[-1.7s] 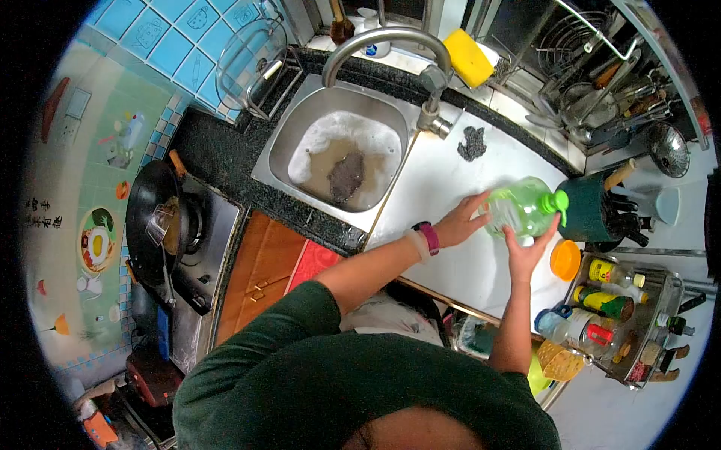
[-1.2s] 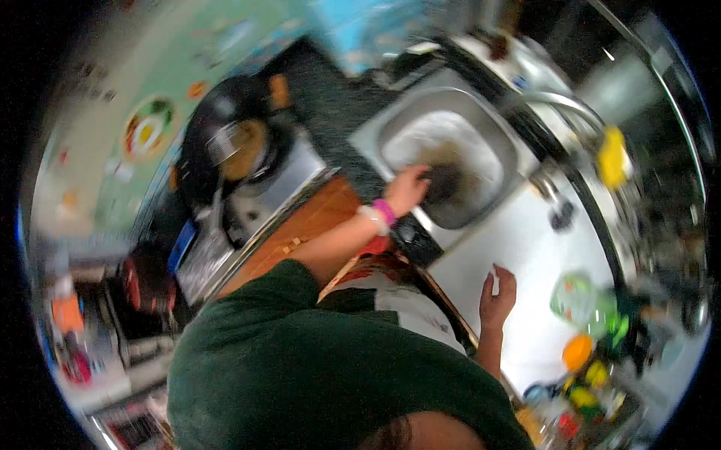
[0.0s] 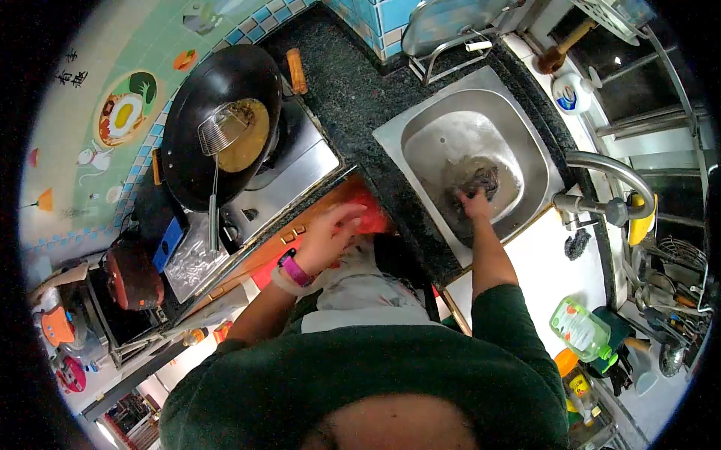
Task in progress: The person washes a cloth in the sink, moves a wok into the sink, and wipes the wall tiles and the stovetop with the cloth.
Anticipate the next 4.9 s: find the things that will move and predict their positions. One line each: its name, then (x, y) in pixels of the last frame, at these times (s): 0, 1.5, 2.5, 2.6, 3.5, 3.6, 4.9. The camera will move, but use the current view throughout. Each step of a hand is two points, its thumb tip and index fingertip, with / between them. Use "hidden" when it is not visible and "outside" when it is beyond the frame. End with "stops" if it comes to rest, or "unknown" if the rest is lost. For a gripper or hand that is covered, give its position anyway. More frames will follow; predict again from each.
dark gray cloth: (479, 181) (480, 182) (474, 185) (460, 181) (461, 179) (466, 178) (451, 167)
left hand: (356, 222)/(362, 209) (467, 177)/(464, 182) (465, 157)/(451, 166) (453, 162)/(444, 170) (464, 168)/(451, 171) (461, 161)/(452, 166) (448, 142)/(426, 140)
right hand: (459, 192)/(477, 190) (489, 188)/(500, 180) (505, 183)/(511, 191) (476, 180)/(488, 177) (481, 156)/(485, 167) (481, 170)/(487, 182) (471, 167)/(480, 166)

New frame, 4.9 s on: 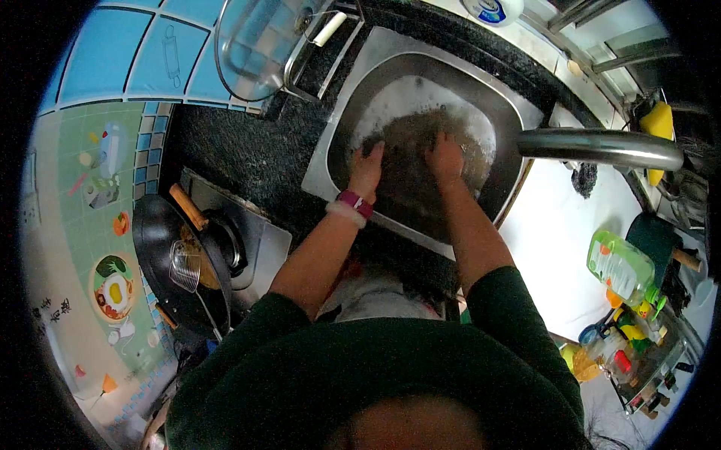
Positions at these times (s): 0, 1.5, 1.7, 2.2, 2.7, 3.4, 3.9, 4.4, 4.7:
dark gray cloth: (403, 163) (424, 167) (426, 164) (427, 175) (463, 185) (461, 184) (480, 206) (490, 191) (483, 183)
left hand: (381, 144)/(362, 150) (407, 152)/(413, 136) (406, 152)/(416, 154) (423, 162)/(432, 172) (453, 160)/(471, 167) (477, 202)/(474, 202) (493, 224)/(495, 221) (508, 218)/(504, 208) (501, 195)/(483, 178)
right hand: (428, 143)/(438, 135) (450, 153)/(438, 152) (438, 150)/(447, 144) (419, 193)/(428, 180) (492, 153)/(463, 152) (452, 144)/(447, 144) (477, 172)/(466, 165) (476, 165)/(471, 160) (471, 157)/(470, 152)

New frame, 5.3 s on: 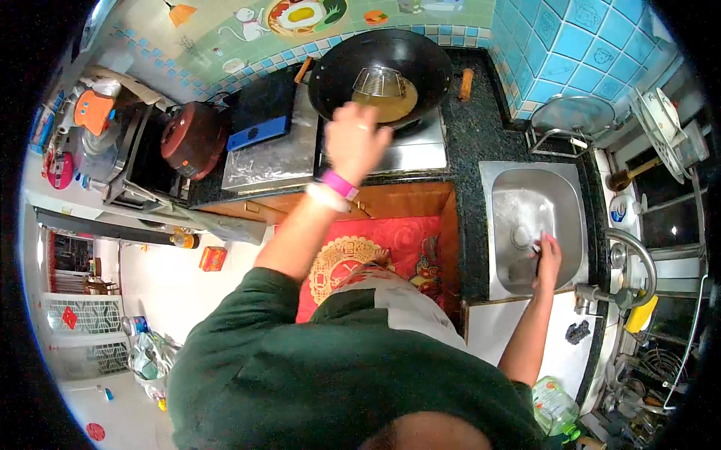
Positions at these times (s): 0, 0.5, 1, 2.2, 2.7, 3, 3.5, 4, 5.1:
dark gray cloth: (537, 252) (458, 133) (469, 165) (529, 311) (499, 340) (512, 345) (530, 352) (528, 343) (541, 344)
black wok with wooden handles: (381, 79) (381, 83) (397, 102) (523, 218) (535, 217) (542, 226) (551, 228) (568, 237) (537, 226)
metal skimmer strainer: (379, 84) (379, 84) (379, 84) (379, 84) (532, 241) (550, 250) (557, 255) (552, 251) (554, 248)
left hand: (386, 131)/(375, 113) (311, 61)/(305, 73) (323, 62)/(321, 71) (499, 142)/(496, 137) (515, 157)/(512, 150) (533, 181)/(530, 167) (549, 178)/(547, 165) (561, 217)/(565, 200) (522, 176)/(518, 166)
right hand: (544, 234)/(542, 235) (461, 89)/(469, 97) (484, 130)/(485, 135) (550, 282)/(550, 286) (506, 307)/(504, 309) (510, 311)/(520, 318) (519, 315)/(530, 321) (519, 304)/(530, 307) (530, 310)/(538, 309)

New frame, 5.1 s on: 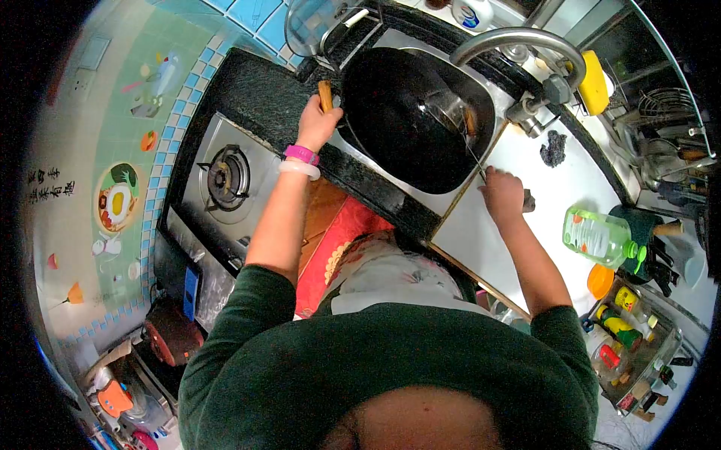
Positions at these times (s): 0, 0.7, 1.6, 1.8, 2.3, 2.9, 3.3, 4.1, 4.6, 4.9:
dark gray cloth: (527, 201) (488, 191) (207, 266) (181, 270) (188, 248) (113, 46) (112, 60) (119, 58) (101, 68) (101, 68)
metal skimmer strainer: (448, 111) (415, 116) (415, 116) (415, 116) (415, 116) hidden hidden hidden hidden hidden
left hand: (339, 108)/(329, 104) (344, 185)/(335, 175) (199, 272)/(200, 280) (176, 285)/(171, 293) (203, 279)/(194, 271) (205, 288)/(198, 285) (196, 286)/(190, 284) (191, 283)/(188, 281) stops
right hand: (486, 184)/(491, 176) (469, 165)/(471, 150) (208, 250)/(197, 243) (199, 250)/(189, 242) (190, 228)/(193, 225) (109, 74)/(100, 57) (110, 78)/(108, 63) (114, 71)/(114, 57) (99, 79)/(95, 71) (99, 84)/(95, 72)

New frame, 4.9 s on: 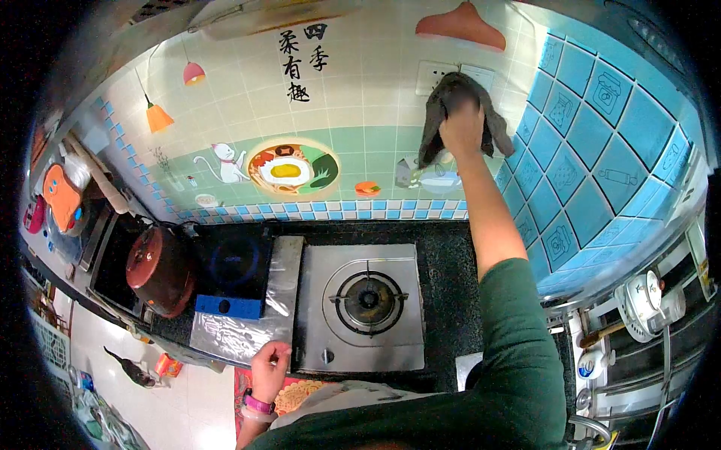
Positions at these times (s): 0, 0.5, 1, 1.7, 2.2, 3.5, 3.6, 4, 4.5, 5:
dark gray cloth: (462, 110) (435, 113) (432, 109) (427, 126) (429, 134) (423, 95) (405, 82) (392, 169) (518, 97) (459, 136)
left hand: (288, 352)/(287, 350) (291, 350)/(289, 347) (288, 352)/(287, 350) (280, 357)/(279, 353) (290, 352)/(288, 349) (281, 355)/(280, 352) (281, 354)/(280, 351) (273, 363)/(273, 360) (276, 356)/(276, 353) (289, 356)/(288, 355)
right hand: (444, 113)/(454, 99) (424, 121)/(433, 108) (418, 115)/(428, 95) (412, 120)/(430, 108) (414, 131)/(430, 117) (399, 95)/(409, 88) (373, 81)/(382, 66) (384, 177)/(386, 172) (489, 100)/(513, 83) (431, 143)/(436, 144)

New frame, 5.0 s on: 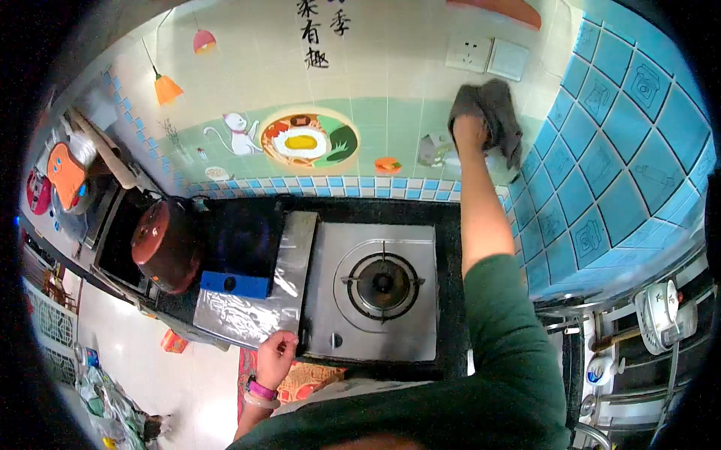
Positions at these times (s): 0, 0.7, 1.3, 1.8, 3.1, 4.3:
dark gray cloth: (488, 116) (386, 110) (467, 171) (396, 187) (368, 88) (327, 194)
left hand: (294, 341)/(294, 339) (292, 348)/(291, 345) (287, 343)/(286, 340) (298, 334)/(298, 329) (273, 339)/(271, 334) (274, 337)/(273, 331)
right hand: (458, 120)/(463, 122) (366, 116)/(374, 95) (432, 164)/(441, 159) (403, 187)/(406, 173) (344, 97)/(358, 89) (313, 198)/(310, 195)

